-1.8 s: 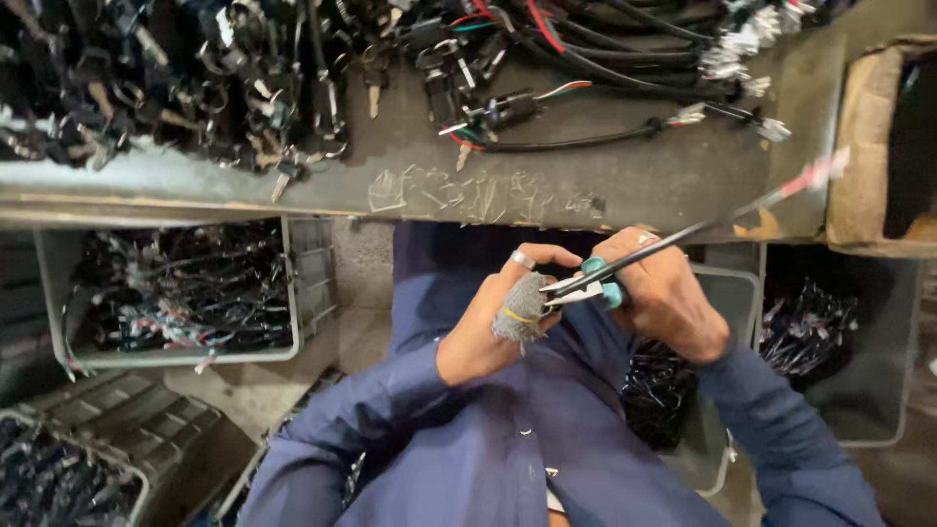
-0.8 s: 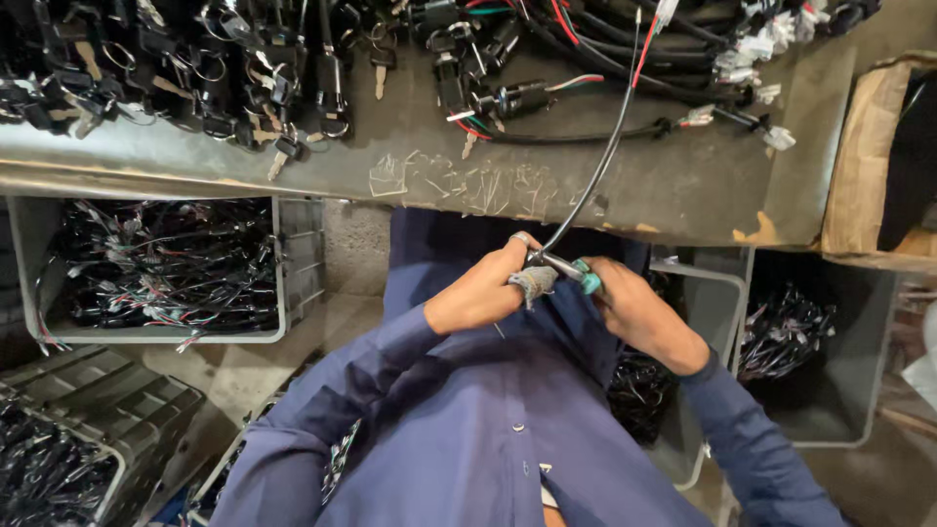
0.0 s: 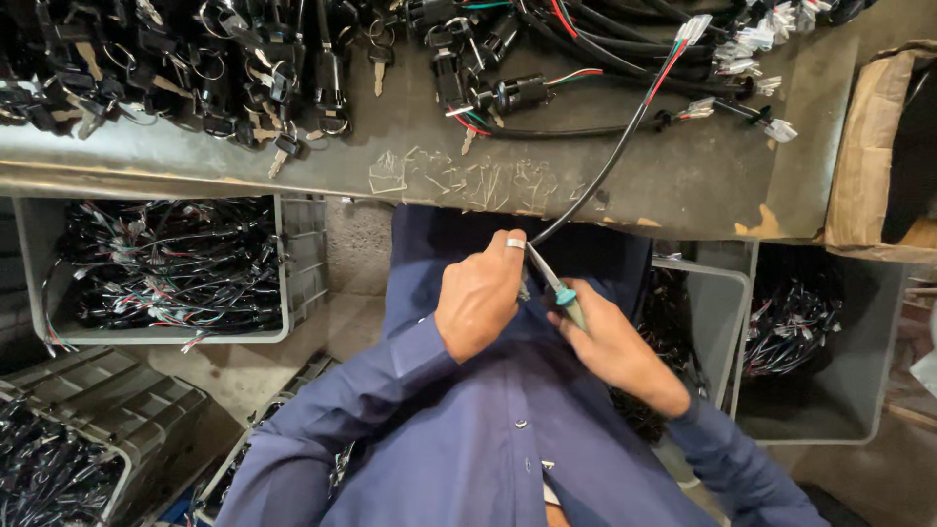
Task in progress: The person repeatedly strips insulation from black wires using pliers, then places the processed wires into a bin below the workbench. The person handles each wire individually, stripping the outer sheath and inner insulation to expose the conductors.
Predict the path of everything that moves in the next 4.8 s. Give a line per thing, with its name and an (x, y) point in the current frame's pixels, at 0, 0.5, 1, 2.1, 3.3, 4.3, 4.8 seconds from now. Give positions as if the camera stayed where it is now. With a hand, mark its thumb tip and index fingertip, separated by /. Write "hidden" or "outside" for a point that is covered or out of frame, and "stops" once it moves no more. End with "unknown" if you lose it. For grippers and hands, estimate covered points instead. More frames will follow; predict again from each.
teal-handled needle-nose pliers: (562, 293) (580, 296) (614, 300) (661, 128) stops
key switch with black cable: (589, 192) (605, 231) (332, 160) hidden hidden hidden hidden
key switch with black cable: (515, 133) (515, 133) (515, 133) (635, 245) (657, 257) (602, 221) (656, 253)
left hand: (510, 274)/(517, 236) (565, 319)/(581, 286) (358, 168)/(359, 120) (573, 308)/(584, 276) (563, 283)/(571, 240) (552, 259)/(558, 223) (581, 259)/(585, 234)
right hand: (556, 315)/(556, 292) (539, 308)/(538, 277) (585, 288)/(591, 263) (855, 173)/(776, 204) (590, 266)/(596, 251) (552, 294)/(551, 253) (588, 288)/(583, 264)

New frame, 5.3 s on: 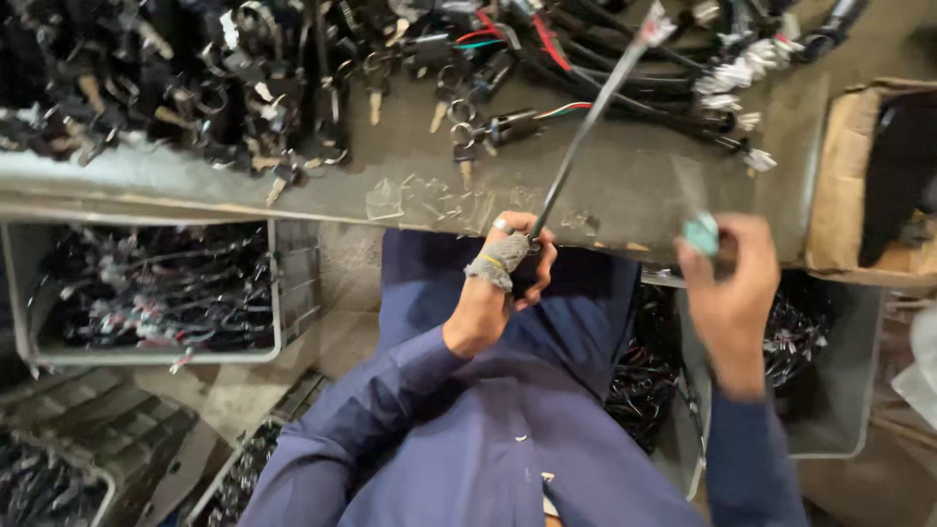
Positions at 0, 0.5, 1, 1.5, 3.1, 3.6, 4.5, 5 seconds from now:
teal-handled needle-nose pliers: (701, 231) (611, 302) (590, 290) (579, 296) (642, 236) (690, 169) (686, 151) (686, 151)
key switch with black cable: (564, 173) (637, 261) (574, 204) (574, 205) (214, 45) hidden hidden hidden
key switch with black cable: hidden hidden hidden hidden hidden hidden (657, 269) (668, 218)
left hand: (528, 239)/(544, 235) (565, 293)/(579, 267) (543, 295)/(548, 264) (538, 286)/(531, 279) (251, 87)/(199, 35) (520, 2)/outside (606, 303)/(612, 278) (564, 283)/(578, 257)
right hand: (644, 247)/(679, 234) (605, 313)/(600, 278) (603, 313)/(589, 271) (598, 316)/(575, 280) (618, 258)/(642, 222) (676, 206)/(689, 170) (896, 190)/(828, 226) outside/(903, 111)

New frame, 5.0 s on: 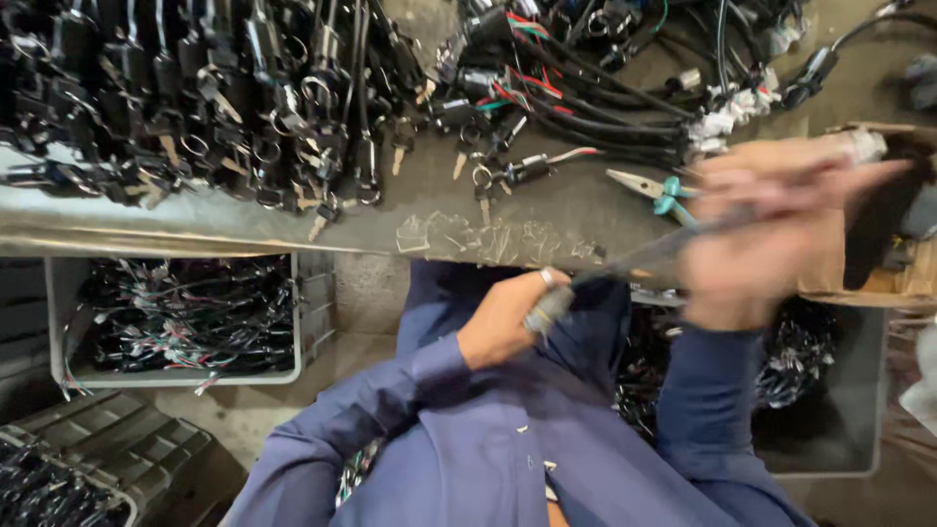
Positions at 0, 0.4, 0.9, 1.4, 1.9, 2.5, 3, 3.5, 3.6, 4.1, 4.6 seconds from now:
teal-handled needle-nose pliers: (668, 196) (668, 196) (668, 196) (668, 196) (668, 196) (646, 205) (585, 321) (585, 316) (579, 317) (573, 325) (563, 329)
key switch with black cable: (644, 253) (655, 259) (672, 264) (581, 207) (596, 235) (569, 199) (604, 263) (556, 235) (554, 238) (551, 242) (558, 245)
left hand: (560, 315)/(570, 292) (564, 295)/(568, 250) (580, 304)/(605, 258) (538, 268)/(543, 232) (560, 293)/(563, 255) (529, 254)/(538, 247) (556, 317)/(565, 274) (533, 316)/(540, 277) (534, 318)/(536, 287) (534, 320)/(526, 308) (503, 322)/(504, 285)
right hand: (863, 151)/(814, 162) (613, 277)/(617, 261) (591, 282)/(614, 226) (551, 303)/(545, 265) (556, 300)/(555, 285) (627, 229)/(669, 204) (592, 352)/(582, 303) (595, 343)/(582, 289) (592, 343)/(579, 297) (585, 339)/(572, 312) (561, 346)/(567, 325)

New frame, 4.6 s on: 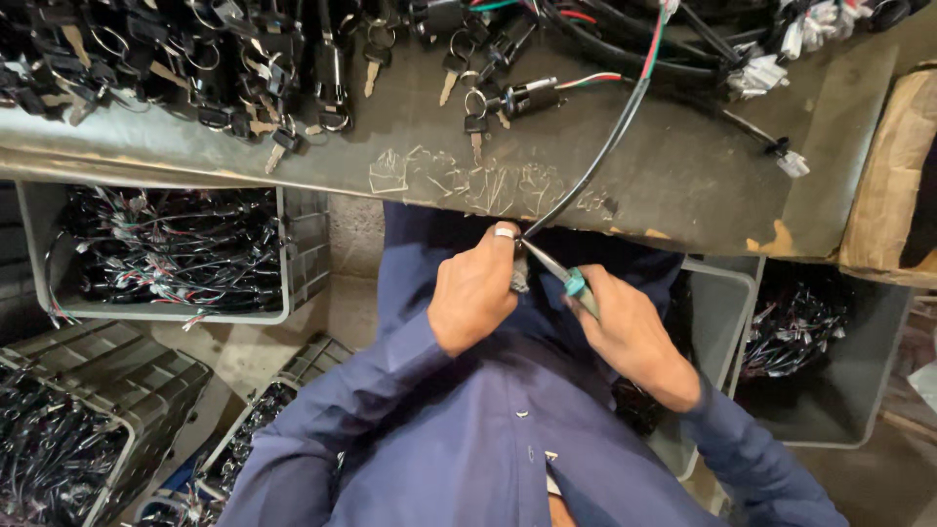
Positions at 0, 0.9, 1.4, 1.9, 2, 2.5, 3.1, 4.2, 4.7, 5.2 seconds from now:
teal-handled needle-nose pliers: (574, 284) (617, 294) (653, 159) (656, 170) (660, 175) (649, 166) (657, 146) stops
key switch with black cable: (578, 187) (351, 166) hidden hidden hidden hidden hidden hidden hidden hidden
key switch with black cable: hidden hidden (560, 28) (560, 28) (560, 28) (560, 11) (663, 217) (657, 199) (672, 253) (674, 241)
pile of black key switches: (176, 62) (176, 62) outside outside outside (114, 24) stops
left hand: (506, 273)/(511, 232) (380, 232)/(375, 162) outside outside outside outside (595, 233)/(621, 243) (577, 261)/(591, 239) (566, 288)/(598, 236) (584, 270)/(593, 227)
right hand: (570, 302)/(579, 280) (585, 283)/(594, 260) (638, 195)/(682, 144) (656, 193)/(685, 152) (659, 193)/(689, 151) (662, 203)/(671, 156) (856, 122)/(752, 100) (614, 248)/(611, 232) (603, 251)/(613, 250) (621, 235)/(614, 233)

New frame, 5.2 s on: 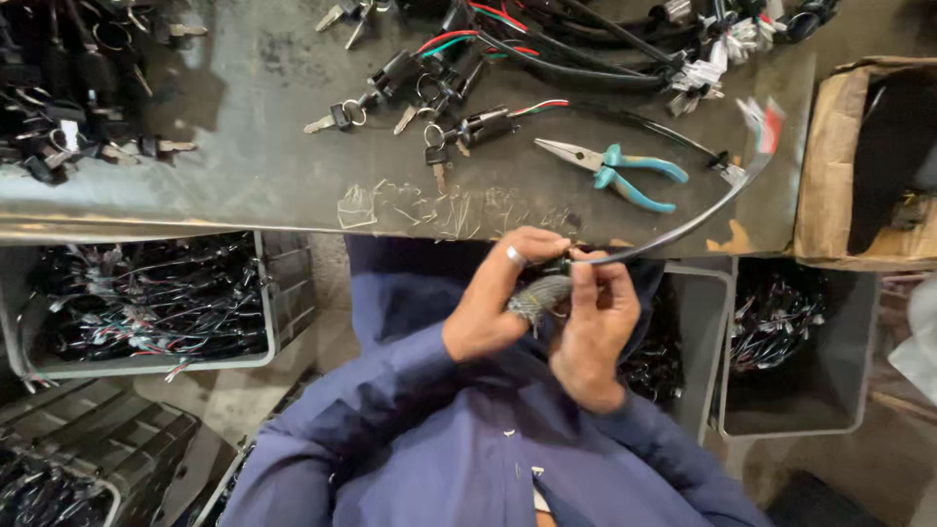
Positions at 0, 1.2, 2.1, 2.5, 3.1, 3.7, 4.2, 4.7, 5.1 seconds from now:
teal-handled needle-nose pliers: (608, 167) (608, 167) (582, 290) (570, 279) (565, 283) (553, 297) (545, 301) (557, 309) (607, 299)
key switch with black cable: (632, 253) (594, 220) (608, 256) (550, 201) (553, 192) (540, 199) (541, 196) (581, 248) (393, 213)
left hand: (550, 287)/(552, 246) (553, 263)/(549, 226) (540, 312)/(552, 256) (522, 289)/(522, 249) (526, 282)/(515, 269) (498, 289)/(490, 256) (485, 285)/(481, 250) (531, 339)/(551, 286) (391, 272)/(377, 217)
right hand: (581, 251)/(575, 250) (566, 277)/(603, 218) (588, 298)/(571, 263) (593, 303)/(574, 260) (576, 307)/(564, 272) (561, 311)/(550, 284) (543, 328)/(541, 294) (527, 316)/(523, 287) (579, 297)/(593, 270)

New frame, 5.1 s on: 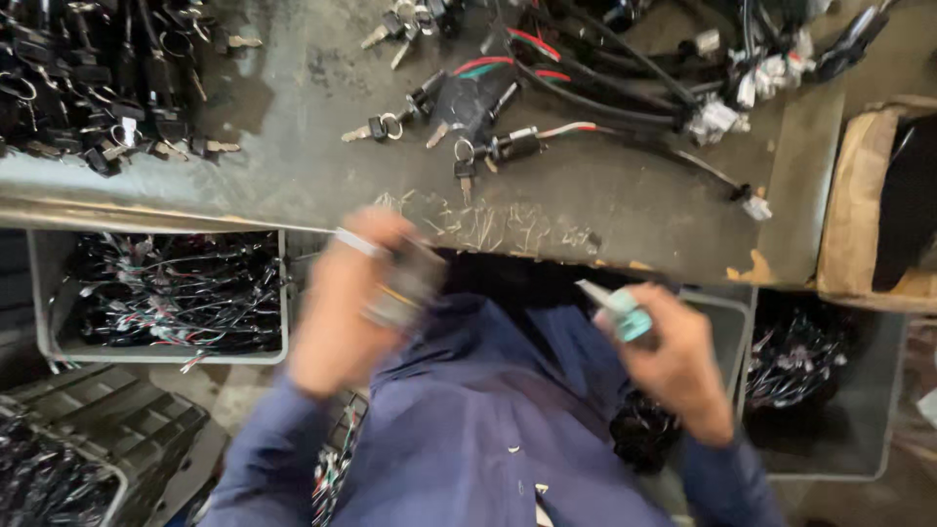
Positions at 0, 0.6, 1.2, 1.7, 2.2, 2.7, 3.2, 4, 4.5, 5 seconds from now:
teal-handled needle-nose pliers: (625, 315) (658, 175) (658, 175) (658, 175) (658, 175) (658, 175) (658, 175) (658, 175) (655, 295) (603, 302)
key switch with black cable: (589, 127) (627, 151) (760, 289) (666, 231) (658, 266) (605, 183) (638, 234) (654, 233) (597, 201) (634, 265)
left hand: (418, 276)/(410, 222) (540, 243)/(535, 216) (613, 337)/(627, 306) (566, 285)/(581, 254) (566, 298)/(582, 251) (550, 249)/(551, 226) (583, 299)/(593, 254) (561, 249)/(567, 226) (537, 247)/(548, 238) (561, 314)/(571, 272)
right hand: (597, 311)/(612, 285) (668, 217)/(644, 179) (863, 257)/(780, 265) (604, 257)/(593, 244) (588, 274)/(620, 251) (575, 283)/(568, 251) (583, 303)/(584, 282) (574, 307)/(570, 260) (611, 310)/(614, 303) (596, 309)/(592, 266)

